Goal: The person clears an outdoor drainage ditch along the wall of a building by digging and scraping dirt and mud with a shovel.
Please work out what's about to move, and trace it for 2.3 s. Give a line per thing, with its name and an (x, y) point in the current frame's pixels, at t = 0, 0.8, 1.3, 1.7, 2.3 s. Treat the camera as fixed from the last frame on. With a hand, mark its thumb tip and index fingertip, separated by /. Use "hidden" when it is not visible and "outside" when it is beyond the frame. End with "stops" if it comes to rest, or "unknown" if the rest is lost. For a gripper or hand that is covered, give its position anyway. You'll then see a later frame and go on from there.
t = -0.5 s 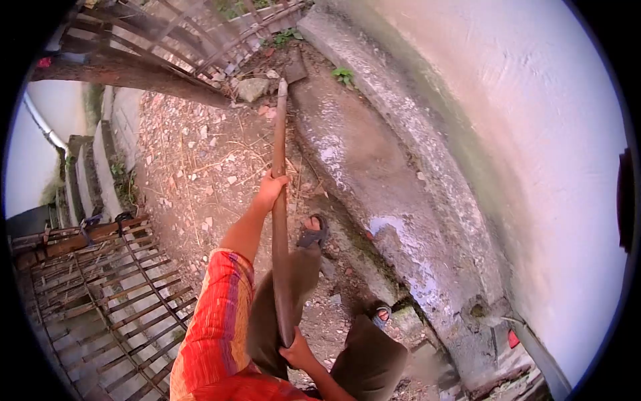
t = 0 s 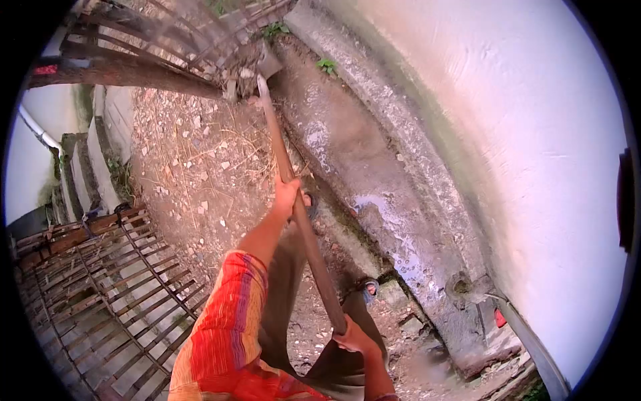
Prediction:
long wooden-handled shovel: (294, 195) (338, 290) (375, 388) (354, 391) outside
clump of dirt and stones: (244, 74) (259, 140) (226, 335) (195, 328) (261, 346)
left hand: (301, 181)/(294, 175) (353, 292)/(341, 283) (398, 395)/(370, 381) (386, 395)/(367, 387) (379, 381)/(380, 374)
right hand: (335, 337)/(342, 317) outside outside outside unknown

